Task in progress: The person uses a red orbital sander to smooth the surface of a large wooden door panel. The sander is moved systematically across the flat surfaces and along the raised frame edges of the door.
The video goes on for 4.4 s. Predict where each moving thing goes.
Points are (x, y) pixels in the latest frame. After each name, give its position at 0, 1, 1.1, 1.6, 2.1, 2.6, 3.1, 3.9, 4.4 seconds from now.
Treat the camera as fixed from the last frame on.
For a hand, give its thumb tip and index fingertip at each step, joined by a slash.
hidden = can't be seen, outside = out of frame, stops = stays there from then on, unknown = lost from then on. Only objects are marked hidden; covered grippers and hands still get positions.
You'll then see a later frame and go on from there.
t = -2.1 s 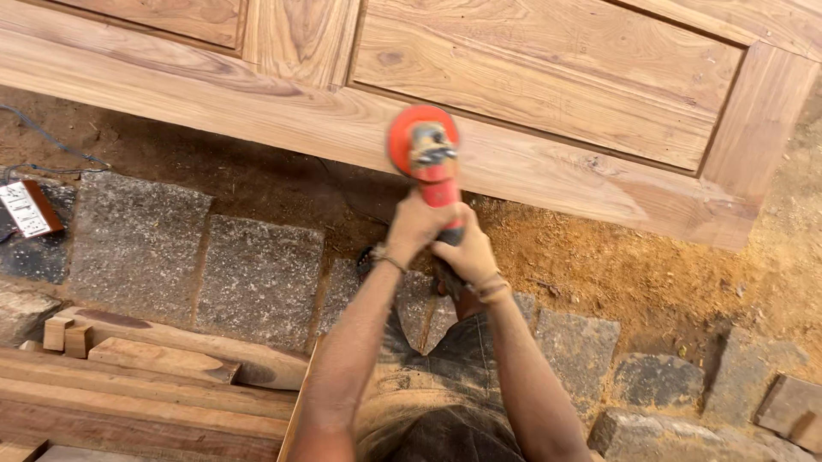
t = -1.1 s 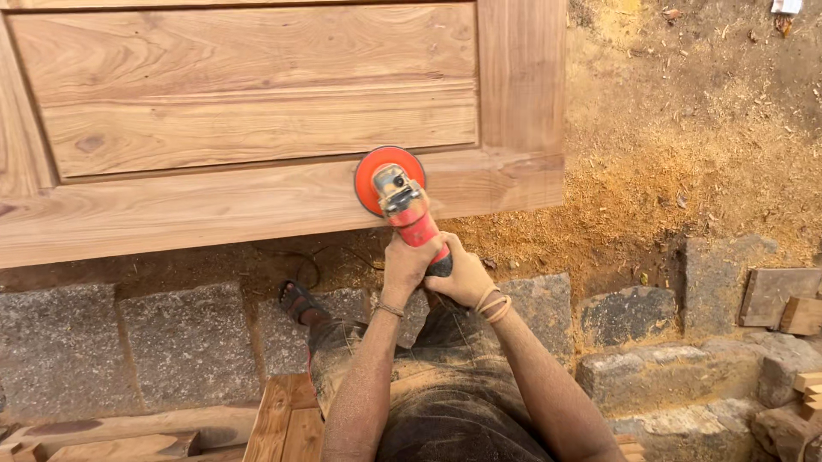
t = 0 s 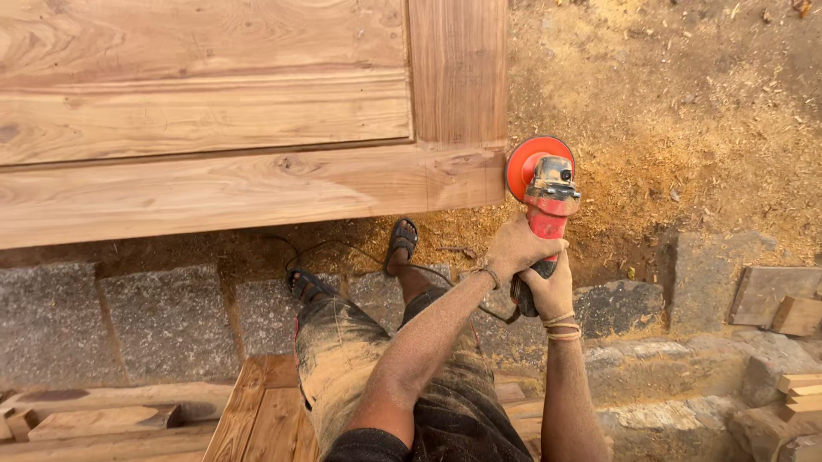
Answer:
red orbital sander: (550, 196) (202, 175) (170, 185) (305, 215) (423, 228) (494, 230) (499, 209) (496, 171) (280, 228)
left hand: (564, 246)/(537, 227) (237, 209)/(233, 197) (214, 216)/(210, 207) (341, 246)/(330, 235) (447, 271)/(429, 254) (513, 274)/(497, 261) (524, 258)/(500, 244) (517, 219)/(492, 203) (322, 249)/(313, 241)
right hand: (520, 267)/(542, 244) (237, 250)/(253, 205) (210, 263)/(226, 215) (328, 289)/(344, 245) (422, 305)/(446, 269) (477, 301)/(500, 272) (489, 285)/(509, 261) (480, 248)/(504, 219) (322, 294)/(332, 248)

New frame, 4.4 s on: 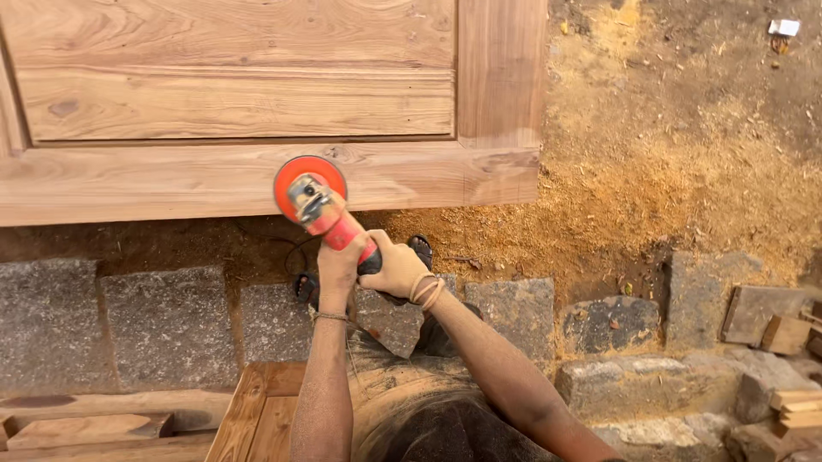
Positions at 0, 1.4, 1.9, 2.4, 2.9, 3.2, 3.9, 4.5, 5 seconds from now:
red orbital sander: (322, 210) (508, 203) (313, 197) (462, 218) (561, 234) (583, 233) (379, 226) (501, 238) (590, 250)
left hand: (363, 234)/(350, 226) (532, 247)/(504, 234) (352, 229)/(336, 220) (491, 263)/(467, 245) (586, 284)/(560, 261) (597, 282)/(558, 261) (418, 255)/(405, 250) (531, 284)/(505, 263) (608, 299)/(580, 275)
right hand: (363, 277)/(372, 233) (500, 277)/(518, 251) (343, 271)/(355, 229) (466, 297)/(487, 265) (542, 307)/(567, 283) (554, 300)/(576, 281) (407, 299)/(418, 255) (500, 314)/(520, 283) (561, 318)/(586, 301)

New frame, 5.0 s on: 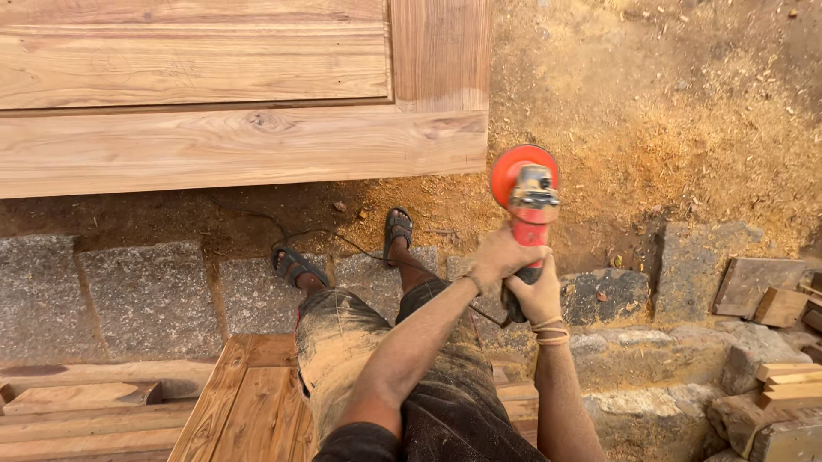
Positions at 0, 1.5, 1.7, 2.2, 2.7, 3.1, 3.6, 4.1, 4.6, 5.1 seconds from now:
red orbital sander: (532, 205) (400, 198) (345, 200) (356, 191) (417, 191) (455, 174) (310, 192) (487, 148) (328, 170) (195, 196)
left hand: (548, 252)/(525, 231) (424, 243)/(398, 226) (371, 244)/(356, 232) (386, 232)/(372, 218) (437, 234)/(419, 220) (470, 218)/(455, 203) (345, 225)/(332, 211) (496, 195)/(474, 181) (357, 213)/(349, 200) (240, 220)/(232, 210)
right hand: (507, 275)/(532, 256) (396, 274)/(414, 241) (352, 280)/(368, 246) (367, 266)/(383, 230) (405, 265)/(427, 240) (434, 244)/(456, 223) (332, 263)/(343, 222) (458, 215)/(476, 196) (339, 249)/(355, 217) (233, 263)/(246, 215)

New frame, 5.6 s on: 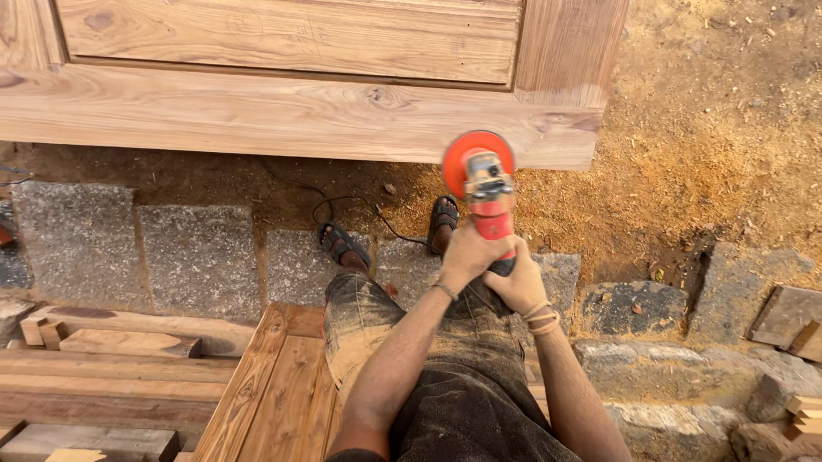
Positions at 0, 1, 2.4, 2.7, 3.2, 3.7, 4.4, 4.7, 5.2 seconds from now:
red orbital sander: (488, 193) (210, 171) (179, 18) (124, 26) (141, 27) (140, 30) (298, 51) (373, 77) (498, 98)
left hand: (514, 239)/(497, 225) (243, 215)/(234, 205) (209, 62)/(194, 54) (162, 61)/(158, 64) (170, 58)/(177, 71) (173, 62)/(179, 72) (336, 95)/(321, 96) (405, 124)/(382, 117) (532, 144)/(500, 128)
right hand: (486, 273)/(505, 245) (225, 252)/(243, 211) (211, 117)/(237, 67) (145, 116)/(170, 50) (145, 112)/(173, 50) (144, 112)/(168, 49) (295, 137)/(322, 71) (369, 167)/(403, 107) (492, 187)/(527, 132)

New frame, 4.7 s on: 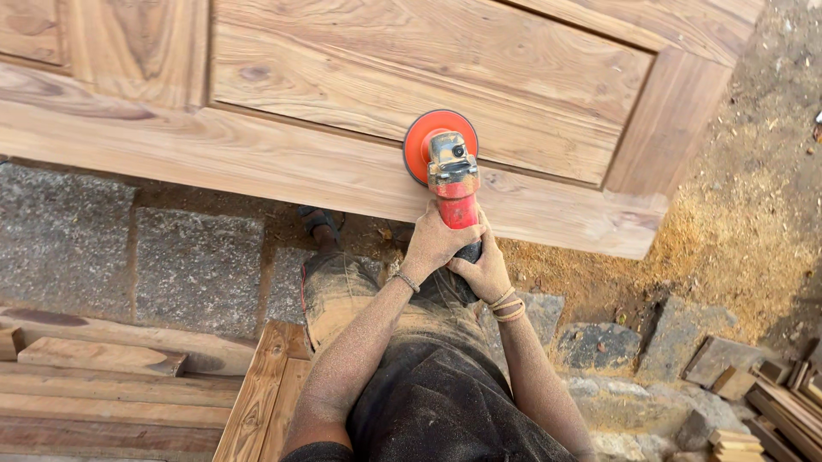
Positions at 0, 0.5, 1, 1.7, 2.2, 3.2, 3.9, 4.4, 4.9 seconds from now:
red orbital sander: (452, 176) (550, 207) (577, 209) (513, 190) (378, 153) (458, 160) (578, 179) (354, 104) (256, 45)
left hand: (481, 229)/(448, 205) (580, 259)/(545, 230) (604, 260)/(564, 233) (540, 242)/(498, 221) (412, 205)/(387, 179) (499, 208)/(468, 184) (580, 232)/(543, 205) (383, 163)/(364, 141) (299, 100)/(274, 88)
right hand: (445, 263)/(476, 207) (539, 284)/(566, 236) (561, 285)/(587, 239) (499, 271)/(521, 219) (383, 241)/(409, 179) (472, 242)/(491, 182) (543, 245)/(560, 222) (352, 198)/(375, 142) (278, 152)/(301, 83)

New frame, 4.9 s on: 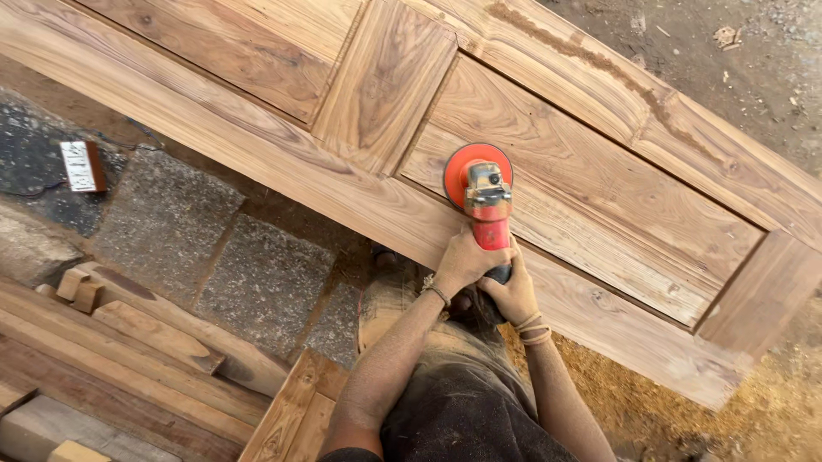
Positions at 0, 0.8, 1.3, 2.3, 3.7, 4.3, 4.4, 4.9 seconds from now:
red orbital sander: (487, 201) (523, 239) (598, 311) (702, 370) (617, 328) (703, 373) (707, 382) (575, 321)
left hand: (511, 253)/(481, 228) (555, 293)/(517, 262) (630, 372)/(593, 331) (694, 427)/(660, 381) (637, 390)/(602, 348) (704, 428)/(668, 388) (699, 433)/(661, 388) (574, 380)/(554, 348)
right hand: (476, 280)/(506, 234) (520, 320)/(548, 269) (588, 390)/(618, 342) (651, 419)/(670, 405) (594, 402)/(625, 360) (659, 422)/(674, 411) (658, 427)/(674, 416) (526, 383)/(546, 361)

